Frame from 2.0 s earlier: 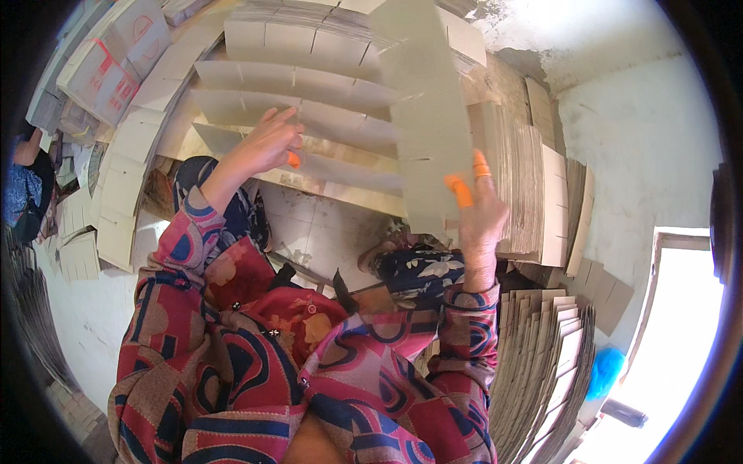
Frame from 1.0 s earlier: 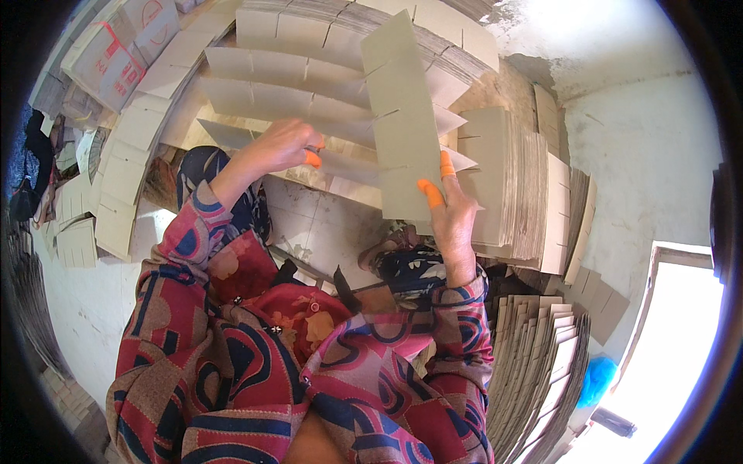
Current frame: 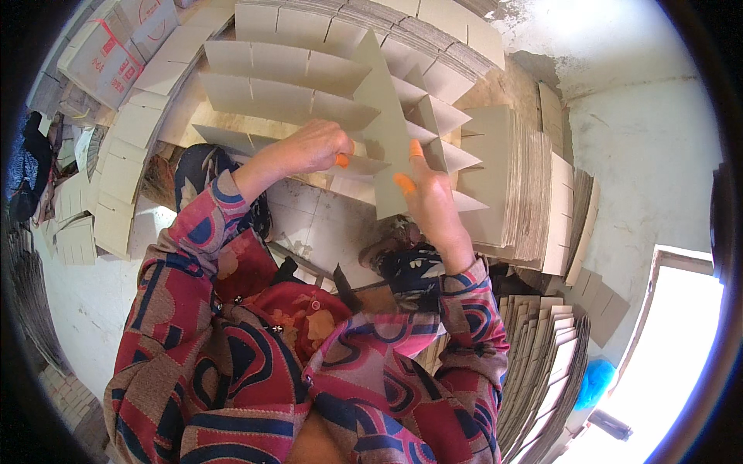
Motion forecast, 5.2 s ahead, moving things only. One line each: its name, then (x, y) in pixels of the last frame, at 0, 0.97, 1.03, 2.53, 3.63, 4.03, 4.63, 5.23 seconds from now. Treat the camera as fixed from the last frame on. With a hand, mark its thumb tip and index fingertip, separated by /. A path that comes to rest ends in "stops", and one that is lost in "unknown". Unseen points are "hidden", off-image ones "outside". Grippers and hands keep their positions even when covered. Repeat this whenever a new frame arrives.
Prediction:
cardboard divider grid: (337, 116) (348, 128) (348, 128) (315, 114) (336, 117) (344, 122) stops
short slotted cardboard strip: (385, 125) (266, 110) stops
short slotted cardboard strip: hidden (486, 177) (485, 176) (348, 97) (321, 105) (320, 123) (303, 82) (303, 82)
short slotted cardboard strip: hidden hidden hidden hidden hidden hidden (484, 179) (547, 102)
left hand: (343, 164)/(333, 156) (321, 163)/(320, 137) (317, 161)/(316, 136) (288, 148)/(289, 145) (297, 144)/(296, 138) (297, 148)/(297, 139) (291, 155)/(293, 129) (250, 145)/(244, 117)
right hand: (401, 179)/(413, 144) (499, 204)/(516, 193) (496, 206)/(512, 196) (375, 139)/(392, 98) (342, 136)/(345, 100) (330, 165)/(342, 138) (495, 209)/(510, 203) (519, 167)/(544, 157)

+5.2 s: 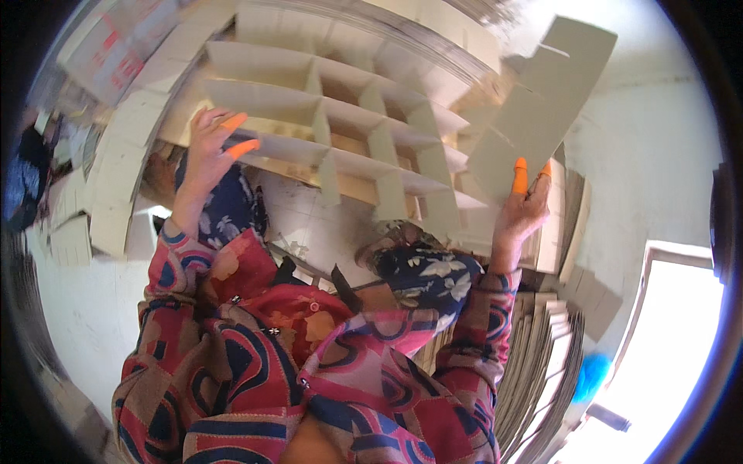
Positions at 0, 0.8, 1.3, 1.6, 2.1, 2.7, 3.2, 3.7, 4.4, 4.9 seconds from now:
cardboard divider grid: (337, 125) (381, 127) (373, 121) (360, 109) (352, 108) (348, 108) (344, 109) (346, 109) (346, 109) (340, 111)
short slotted cardboard strip: (543, 107) (291, 74) (281, 82) (276, 84) (275, 92) (273, 90) (271, 91) (275, 90) (273, 102) (270, 102)
left hand: (251, 144)/(246, 116) (254, 140)/(250, 126) (256, 138)/(252, 126) (257, 138)/(253, 125) (258, 138)/(256, 128) (259, 135)/(257, 123) stops
right hand: (516, 168)/(540, 158) (311, 110)/(326, 67) (296, 119)/(307, 78) (289, 126)/(303, 86) (283, 131)/(292, 93) (283, 126)/(283, 89) (274, 129)/(281, 98) (290, 128)/(294, 89) (285, 124)/(286, 110) (276, 130)/(275, 105)

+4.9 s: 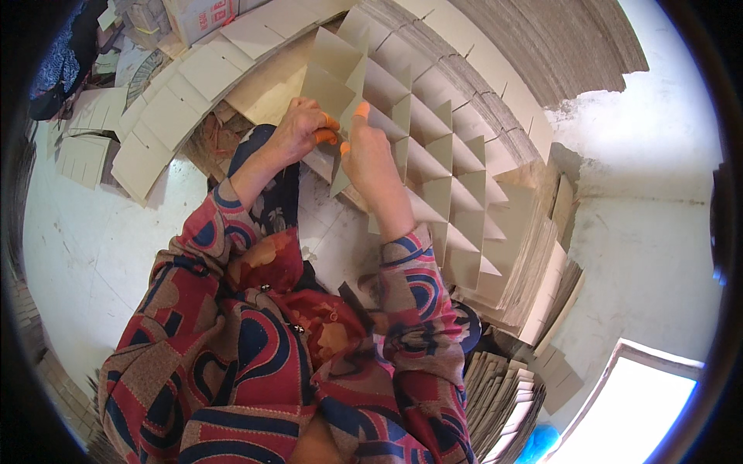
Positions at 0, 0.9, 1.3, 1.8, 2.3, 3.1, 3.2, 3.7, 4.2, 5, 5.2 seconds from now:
cardboard divider grid: (406, 148) (389, 152) (397, 157) (286, 6) (248, 36) (265, 28) stops
short slotted cardboard strip: (402, 128) (400, 152) hidden hidden hidden hidden hidden hidden hidden hidden hidden
bundle of short cardboard strips: (562, 302) (562, 302) (562, 302) (562, 302) (562, 302) (562, 302) (562, 302) (562, 303) (560, 309) (563, 311) (576, 307)
left hand: (332, 138)/(334, 129) (336, 133)/(378, 105) (363, 119)/(375, 116) (208, 48)/(220, 25) (193, 66)/(193, 52) (240, 94)/(245, 87) (241, 95)/(245, 87) (231, 94)/(231, 87) (235, 95)/(234, 87) (239, 97)/(237, 91) (249, 99)/(247, 91)
right hand: (353, 146)/(360, 123) (458, 175)/(476, 169) (425, 200)/(429, 196) (507, 240)/(522, 228) (513, 273)/(520, 274) (553, 297)/(560, 295) (555, 283)/(559, 285) (559, 270)/(560, 268) (560, 275)/(568, 275) (559, 315)/(577, 296) (574, 308)/(591, 286)

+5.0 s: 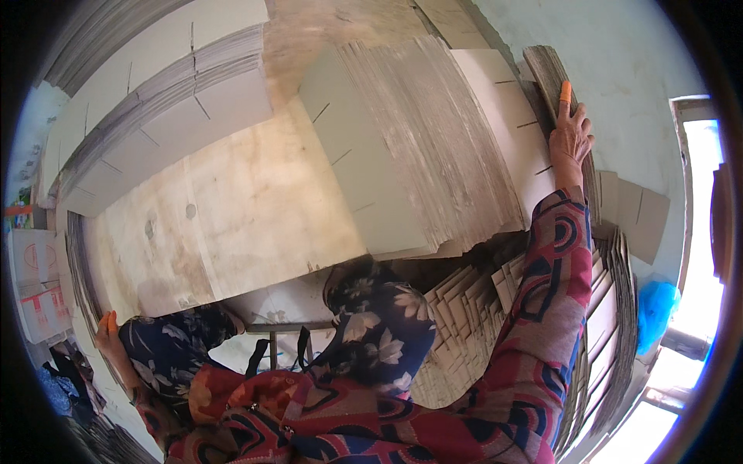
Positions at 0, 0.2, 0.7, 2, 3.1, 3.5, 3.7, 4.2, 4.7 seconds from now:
bundle of short cardboard strips: (564, 122) (575, 109) (400, 127) (338, 162) (301, 214) hidden hidden hidden hidden
short slotted cardboard strip: hidden hidden hidden hidden (321, 42) (250, 62) (249, 77) (274, 67) (274, 54)
long slotted cardboard strip: hidden hidden hidden hidden (75, 119) (75, 119) (95, 94) (95, 100) (103, 167)
left hand: (111, 317)/(109, 313) (113, 314)/(109, 309) (122, 303)/(116, 299) (122, 304)/(116, 299) (122, 293)/(113, 286) (144, 111)/(127, 90) (162, 76)/(152, 62) (158, 80)/(160, 56) (168, 137)/(164, 115)
right hand: (566, 126)/(564, 84) (575, 107)/(569, 59) (425, 114)/(425, 30) (354, 138)/(393, 88) (352, 110)/(376, 109) (277, 118)/(278, 111) (269, 124)/(279, 123) (278, 117)/(292, 107) (280, 127)/(282, 113)

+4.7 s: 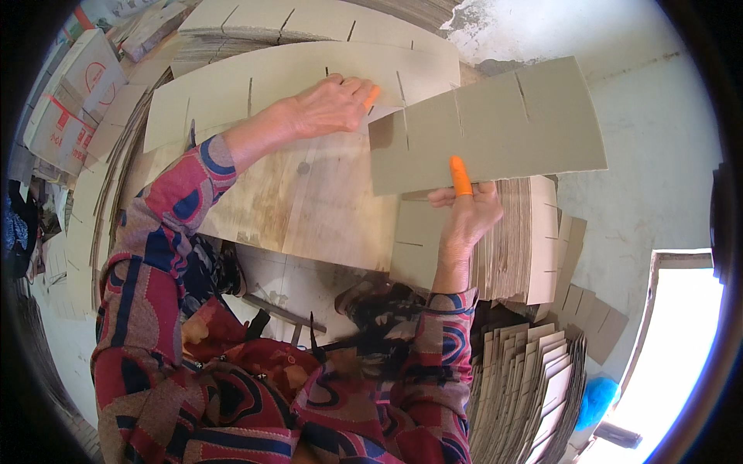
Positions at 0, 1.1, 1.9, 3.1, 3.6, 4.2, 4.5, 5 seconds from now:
short slotted cardboard strip: (482, 130) (473, 127) (465, 127) (444, 124) (441, 121) (440, 118) (435, 129) (431, 131)
long slotted cardboard strip: (296, 79) (289, 86) (287, 153) (306, 162) (303, 168) (302, 175) (301, 193) (316, 201)
long slotted cardboard strip: hidden hidden (318, 29) (323, 30) (300, 70) (303, 77) (299, 96) (311, 158)
left hand: (348, 106)/(362, 90) (331, 114)/(357, 94) (341, 204)/(359, 187) (360, 50)/(366, 44) (346, 96)/(361, 83) (350, 119)/(364, 106) (348, 158)/(359, 145) (379, 84)/(377, 45)
right hand: (460, 168)/(460, 161) (456, 175)/(455, 163) (445, 178)/(446, 164) (431, 179)/(424, 170) (425, 186)/(426, 158) (422, 181)/(420, 159) (438, 177)/(441, 159) (425, 180)/(424, 164)

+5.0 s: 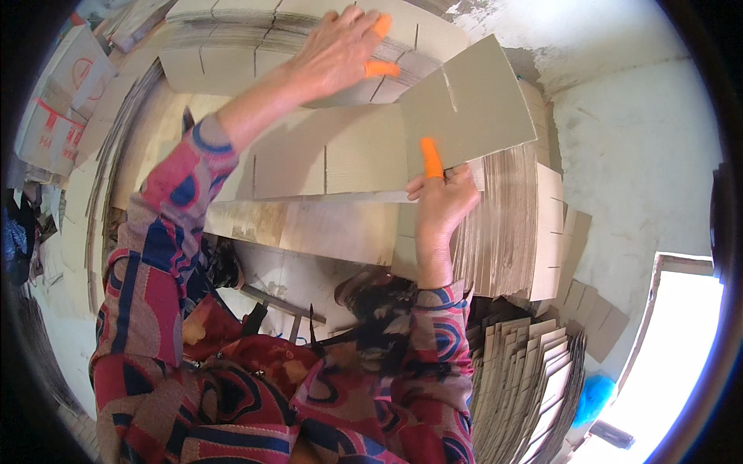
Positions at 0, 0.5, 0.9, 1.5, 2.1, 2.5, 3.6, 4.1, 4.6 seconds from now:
short slotted cardboard strip: (439, 122) (432, 120) (431, 116) (452, 118) (358, 198) (355, 204) (347, 200) (347, 200) hidden
long slotted cardboard strip: (313, 198) (320, 197) (316, 198) (291, 215) (233, 226) (242, 232) (243, 225) stops
long slotted cardboard strip: (308, 151) (311, 150) (308, 152) (297, 194) (240, 186) (248, 189) (250, 167) stops
long slotted cardboard strip: (313, 9) (314, 15) (309, 20) (288, 93) (256, 117) (247, 131) (239, 123) stops
short slotted cardboard strip: hidden hidden hidden hidden hidden (431, 204) (449, 191) (540, 170) (314, 176)
left hand: (382, 69)/(380, 28) (354, 36)/(362, 28) (361, 36)/(389, 20) (355, 134)/(377, 110) (265, 146)/(268, 104) (208, 176)/(211, 156) (216, 190)/(208, 159) (237, 205)/(232, 174) (236, 211)/(239, 204)
right hand: (430, 172)/(430, 156) (430, 172)/(429, 152) (429, 173)/(427, 156) (421, 164)/(422, 160) (387, 146)/(410, 144) (371, 263)/(388, 226) (460, 221)/(475, 228) (502, 228)/(510, 225) (362, 230)/(380, 217)

